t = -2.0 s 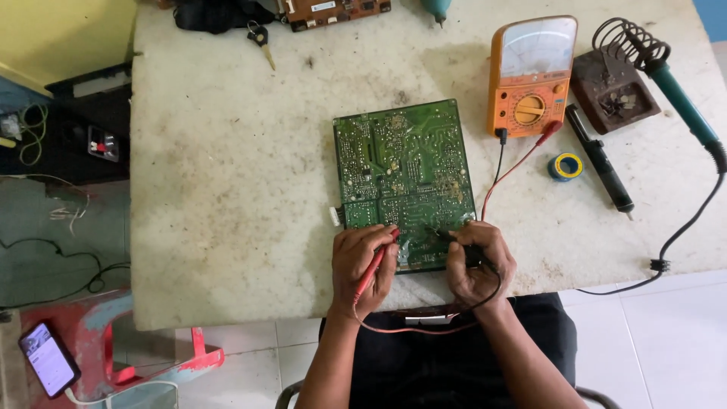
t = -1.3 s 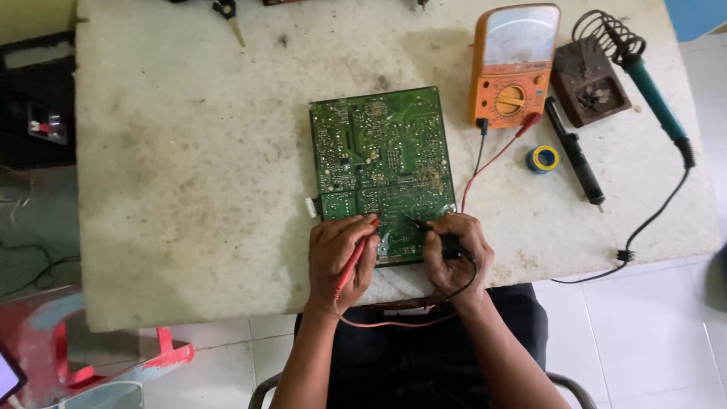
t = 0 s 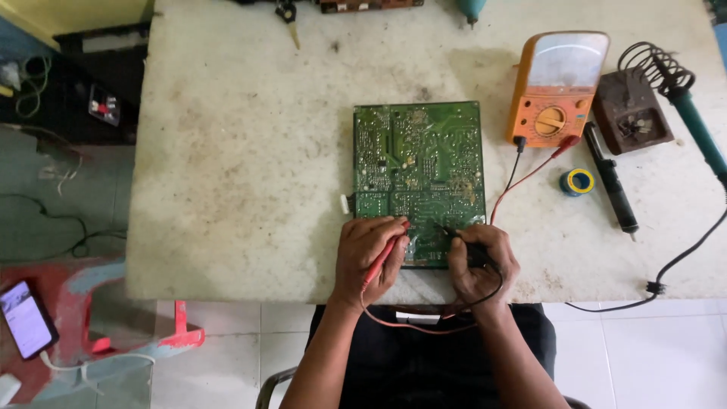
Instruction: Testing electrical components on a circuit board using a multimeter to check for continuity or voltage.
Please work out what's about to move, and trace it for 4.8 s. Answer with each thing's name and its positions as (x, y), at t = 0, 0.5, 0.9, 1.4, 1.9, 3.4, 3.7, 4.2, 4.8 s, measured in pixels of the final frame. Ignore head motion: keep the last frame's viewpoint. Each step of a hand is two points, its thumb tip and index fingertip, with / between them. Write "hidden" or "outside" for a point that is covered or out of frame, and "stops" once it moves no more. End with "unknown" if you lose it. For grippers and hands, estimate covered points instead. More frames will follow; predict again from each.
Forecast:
right hand: (455, 238)/(464, 236) (454, 235)/(463, 233) (458, 235)/(464, 232) (454, 235)/(462, 234) (454, 236)/(461, 233) (462, 228)/(469, 231) (461, 229)/(469, 229) (466, 231)/(474, 230) (467, 230)/(477, 234)

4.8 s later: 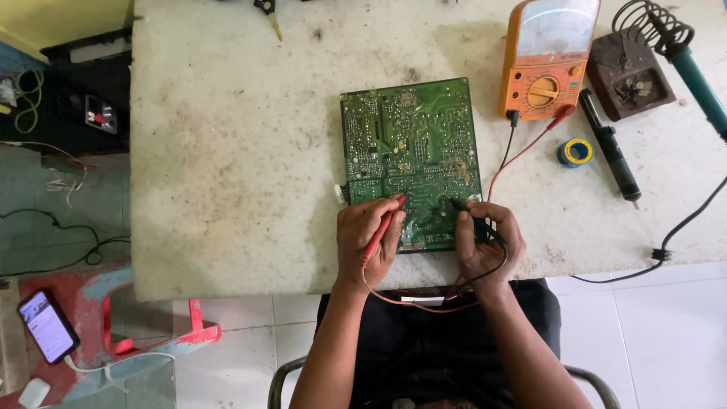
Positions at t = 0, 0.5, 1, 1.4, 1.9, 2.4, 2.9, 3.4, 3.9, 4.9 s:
red multimeter probe: (381, 231) (386, 252) (371, 264) (371, 265) (369, 266) (372, 265) (371, 264) (369, 263) (369, 263) (360, 266)
left hand: (402, 214)/(400, 206) (411, 237)/(410, 225) (397, 244)/(398, 237) (394, 245)/(398, 237) (393, 246)/(398, 240) (397, 246)/(399, 240) (396, 246)/(397, 238) (395, 246)/(396, 238) (396, 243)/(397, 237) (386, 248)/(389, 245)

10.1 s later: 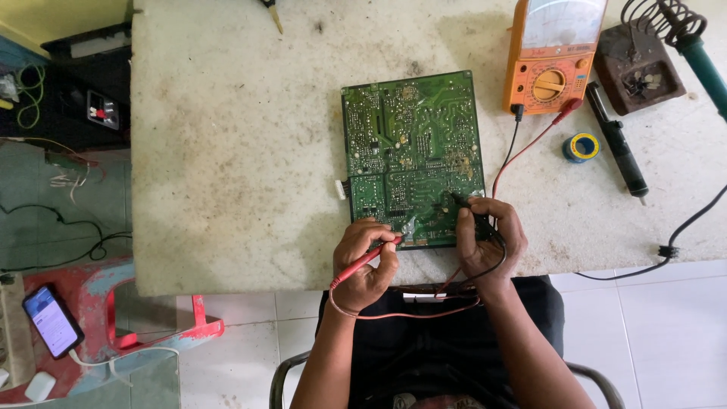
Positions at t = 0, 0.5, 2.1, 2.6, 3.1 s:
black multimeter probe: (479, 217) (487, 216) (558, 193) stops
right hand: (464, 207)/(474, 211) (472, 207)/(483, 210) (568, 305)/(581, 299) unknown

